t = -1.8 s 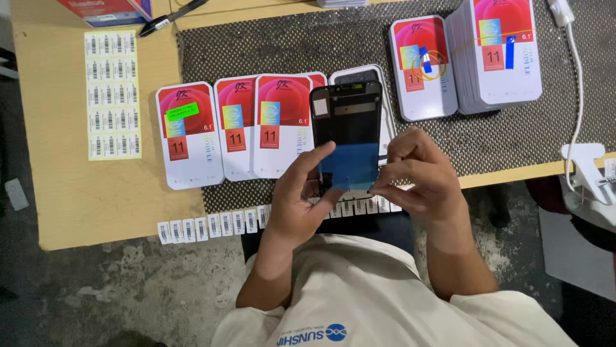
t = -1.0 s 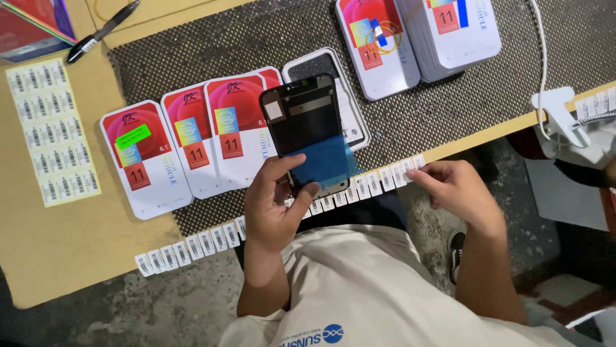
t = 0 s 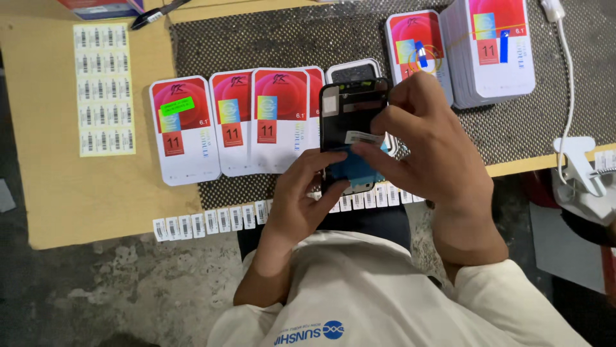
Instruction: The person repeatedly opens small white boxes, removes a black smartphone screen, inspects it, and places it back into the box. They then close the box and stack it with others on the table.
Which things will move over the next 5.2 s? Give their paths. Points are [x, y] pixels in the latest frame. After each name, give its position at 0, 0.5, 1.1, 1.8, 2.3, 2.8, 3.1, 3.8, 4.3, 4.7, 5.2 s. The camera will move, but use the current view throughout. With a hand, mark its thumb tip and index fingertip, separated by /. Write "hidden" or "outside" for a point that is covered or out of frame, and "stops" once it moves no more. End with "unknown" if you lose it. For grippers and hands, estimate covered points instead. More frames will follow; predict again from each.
black smartphone screen with blue backing film: [354, 136] [344, 130] [324, 126] [330, 125] [327, 119] [332, 110] [365, 102] stops
small white barcode sticker: [364, 139] [346, 129] [326, 118] [332, 114] [331, 109] hidden hidden hidden hidden hidden hidden
left hand: [345, 182]/[343, 157] [340, 178]/[334, 154] [324, 168]/[317, 139] [328, 171]/[293, 115] [334, 166]/[276, 103] [348, 160]/[317, 119] [378, 182]/[370, 126] [356, 151]/[343, 111] [356, 145]/[348, 113] [378, 162]/[364, 135] [383, 179]/[370, 134]
right hand: [357, 143]/[377, 128] [333, 127]/[360, 120] [373, 147]/[379, 103] [359, 162]/[358, 135] [353, 160]/[373, 102] [344, 172]/[348, 130] [366, 162]/[383, 121] [395, 136]/[403, 101] [384, 152]/[381, 118] [378, 158]/[377, 122] [376, 156]/[378, 118]

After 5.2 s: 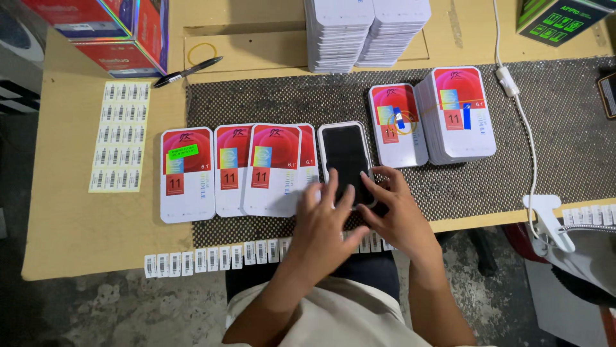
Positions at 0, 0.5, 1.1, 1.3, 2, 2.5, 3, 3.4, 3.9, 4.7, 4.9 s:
red and white box lid: [272, 170] [312, 167] [346, 164] [346, 166] [352, 165] [387, 144] [403, 121] [402, 121] [403, 121] [398, 123] [398, 123]
white box base: [346, 165] [346, 165] [346, 165] [346, 165] [351, 168] [385, 147] [402, 125] [402, 125] [402, 124] hidden hidden
red and white box lid: [298, 168] [298, 168] [298, 168] [298, 168] [298, 168] [298, 168] [298, 168] [298, 168] [298, 168] [320, 167] [320, 166]
left hand: [365, 231]/[353, 188] [343, 209]/[314, 166] [350, 212]/[345, 173] [349, 212]/[347, 174] [325, 214]/[307, 175] [307, 214]/[286, 173] [308, 216]/[286, 172] [308, 216]/[286, 172] [307, 215]/[287, 174] [347, 217]/[339, 184] [354, 215]/[338, 177]
right hand: [359, 208]/[361, 174] [361, 208]/[363, 167] [374, 202]/[360, 166] [369, 203]/[360, 172] [323, 206]/[353, 151] [371, 185]/[392, 135] [382, 153]/[411, 121] [381, 155]/[407, 123] [383, 155]/[399, 121] [342, 204]/[344, 169] [350, 204]/[353, 172]

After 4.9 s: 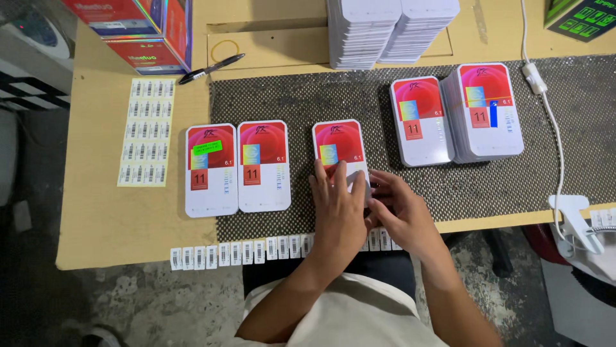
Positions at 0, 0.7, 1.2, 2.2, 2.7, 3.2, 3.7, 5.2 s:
black smartphone screen with blue backing film: hidden hidden hidden [339, 165] [339, 165] [340, 166] [344, 166] [358, 192]
red and white box lid: [341, 164] [342, 164] [340, 163] [313, 164] [288, 165] stops
left hand: [374, 213]/[360, 175] [369, 211]/[359, 175] [370, 205]/[362, 169] [329, 203]/[298, 160] [294, 204]/[263, 169] [351, 219]/[343, 181] [350, 225]/[337, 177] [351, 246]/[357, 229]
right hand: [371, 202]/[374, 170] [372, 205]/[371, 168] [370, 205]/[370, 166] [333, 221]/[330, 170] [357, 145]/[354, 129] [344, 125]/[353, 127] [366, 131]/[362, 119] [366, 146]/[372, 133]

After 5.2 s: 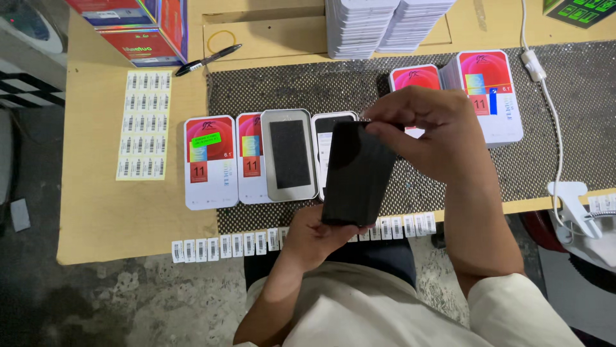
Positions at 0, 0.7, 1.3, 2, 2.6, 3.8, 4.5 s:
black smartphone screen with blue backing film: [359, 173] [360, 169] [335, 130] [341, 140] [355, 151] stops
left hand: [353, 231]/[358, 214] [360, 221]/[332, 237] [352, 191]/[356, 189] [347, 198]/[347, 188] [349, 202]/[350, 200] [350, 206]/[353, 200] [349, 213]/[353, 200]
right hand: [367, 127]/[373, 113] [360, 163]/[359, 168] [299, 276]/[299, 272] [410, 269]/[423, 271] [451, 270]/[447, 259] [371, 214]/[350, 199] [395, 182]/[379, 190]

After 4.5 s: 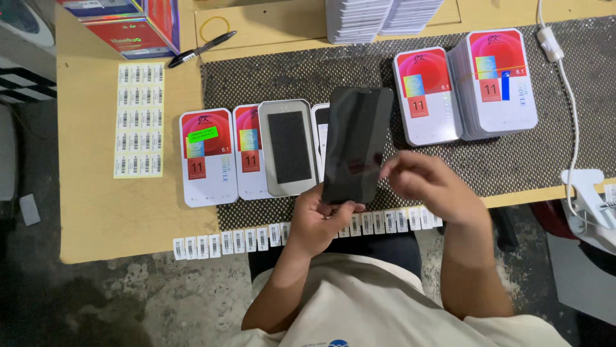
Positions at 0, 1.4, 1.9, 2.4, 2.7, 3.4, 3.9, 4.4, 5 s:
black smartphone screen with blue backing film: [356, 146] [320, 134] [321, 135] [327, 136] [327, 136] [369, 163] [380, 177] [388, 178] [394, 163]
left hand: [351, 208]/[355, 193] [315, 179]/[325, 140] [323, 185]/[336, 147] [322, 187]/[335, 145] [323, 192]/[333, 149] [353, 205]/[358, 161] [353, 215]/[360, 196] [361, 214]/[368, 200] [344, 200]/[330, 164]
right hand: [398, 175]/[381, 183] [339, 220]/[333, 205] [336, 220]/[329, 200] [345, 219]/[342, 191] [338, 220]/[330, 196] [376, 182]/[364, 163] [394, 202]/[388, 186] [396, 204]/[391, 183] [396, 192]/[394, 174]

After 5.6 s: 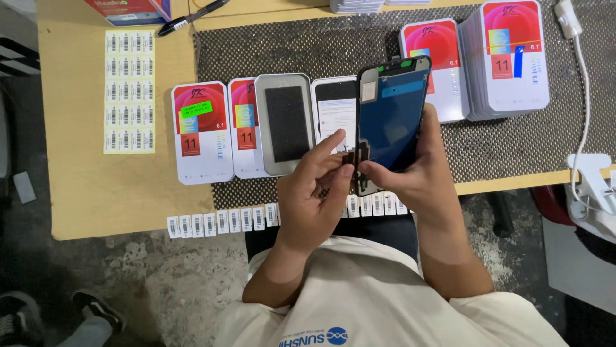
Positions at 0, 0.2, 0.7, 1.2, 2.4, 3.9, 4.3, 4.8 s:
black smartphone screen with blue backing film: [390, 125] [392, 125] [383, 127] [378, 130] [367, 140] [342, 129] [343, 133] [363, 142]
small white barcode sticker: [436, 197] [436, 197] [436, 197] [436, 197] [436, 197] hidden [438, 200] [416, 177]
left hand: [343, 169]/[339, 134] [343, 173]/[340, 132] [335, 170]/[333, 132] [353, 174]/[334, 131] [365, 190]/[358, 166] [341, 177]/[335, 141] [343, 183]/[335, 149] [350, 188]/[347, 156]
right hand: [362, 164]/[395, 110] [370, 160]/[400, 106] [365, 162]/[393, 113] [367, 159]/[388, 119] [423, 90]/[413, 88] [408, 188]/[408, 178] [447, 207]/[440, 215] [411, 183]/[424, 179]

